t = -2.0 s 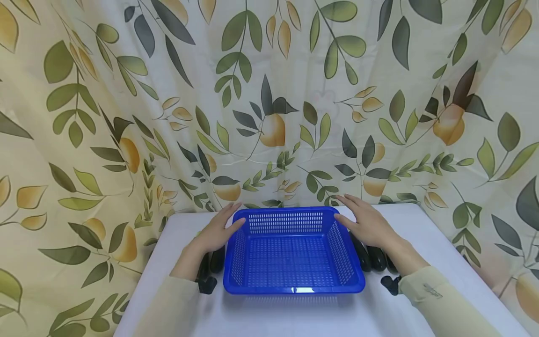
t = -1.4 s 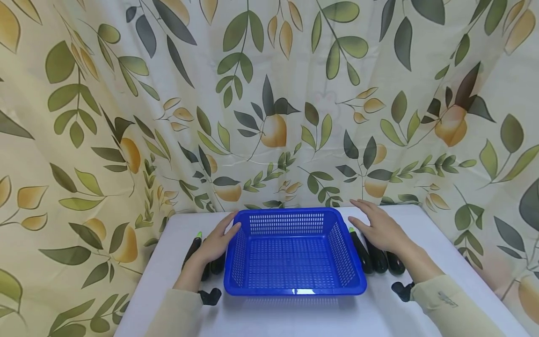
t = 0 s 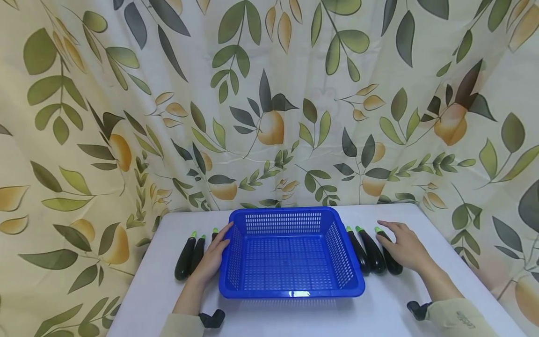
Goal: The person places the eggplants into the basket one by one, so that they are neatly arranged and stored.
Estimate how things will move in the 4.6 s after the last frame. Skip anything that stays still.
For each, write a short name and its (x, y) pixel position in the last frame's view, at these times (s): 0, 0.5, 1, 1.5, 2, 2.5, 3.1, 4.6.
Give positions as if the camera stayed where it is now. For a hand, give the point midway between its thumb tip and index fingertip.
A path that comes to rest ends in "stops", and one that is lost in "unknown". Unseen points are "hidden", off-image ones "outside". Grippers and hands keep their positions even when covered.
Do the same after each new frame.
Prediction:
dark eggplant with green stem: (389, 253) (389, 253) (389, 253) (388, 253) (388, 252) (388, 247) (381, 240) (359, 232)
right hand: (386, 228) (391, 235) (393, 239) (393, 242) (393, 241) (392, 237) (384, 231) (359, 223)

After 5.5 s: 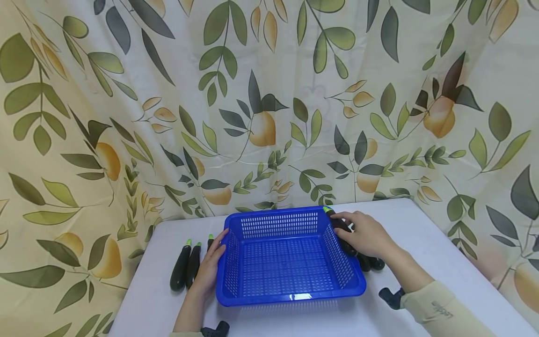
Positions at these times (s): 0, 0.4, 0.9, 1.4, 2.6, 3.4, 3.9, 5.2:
dark eggplant with green stem: (342, 231) (336, 234) (330, 236) (325, 240) (321, 247) (321, 251) (321, 254) (324, 260)
right hand: (343, 223) (337, 224) (331, 227) (326, 230) (322, 239) (322, 244) (323, 247) (325, 251)

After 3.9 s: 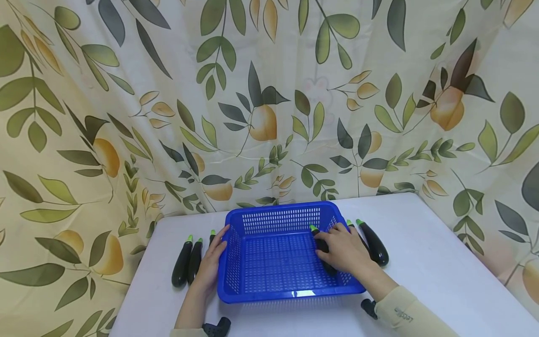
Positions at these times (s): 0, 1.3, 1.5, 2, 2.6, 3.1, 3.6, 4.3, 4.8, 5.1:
right hand: (325, 244) (328, 248) (328, 247) (326, 243) (328, 235) (334, 227) (344, 220) (361, 217) (368, 222) (372, 228)

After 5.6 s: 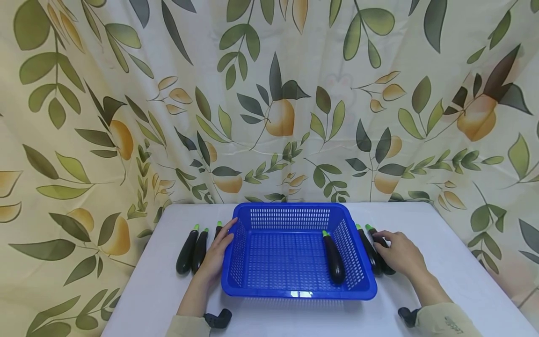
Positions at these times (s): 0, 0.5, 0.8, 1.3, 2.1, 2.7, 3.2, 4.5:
dark eggplant with green stem: (382, 250) (381, 250) (382, 250) (384, 250) (385, 247) (381, 240) (376, 234) (356, 235)
right hand: (386, 240) (386, 241) (387, 241) (390, 242) (390, 239) (385, 232) (379, 227) (358, 226)

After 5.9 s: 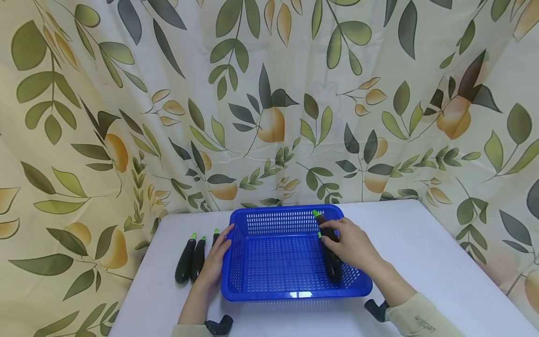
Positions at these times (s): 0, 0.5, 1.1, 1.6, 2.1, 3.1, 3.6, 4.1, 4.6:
dark eggplant with green stem: (328, 235) (324, 239) (319, 243) (316, 247) (315, 252) (314, 257) stops
right hand: (331, 233) (326, 235) (322, 239) (319, 243) (317, 246) (316, 252) stops

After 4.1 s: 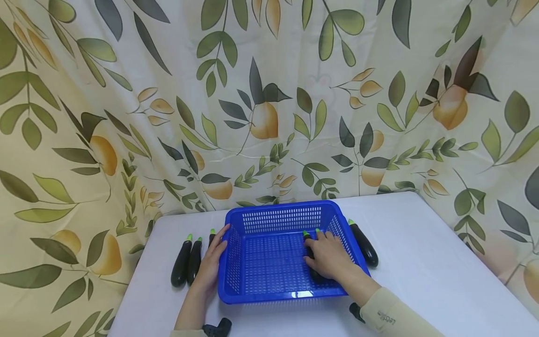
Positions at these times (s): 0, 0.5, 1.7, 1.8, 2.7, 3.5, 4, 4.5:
right hand: (314, 251) (314, 249) (317, 240) (318, 238) (343, 222) (363, 222) (368, 230) (368, 236)

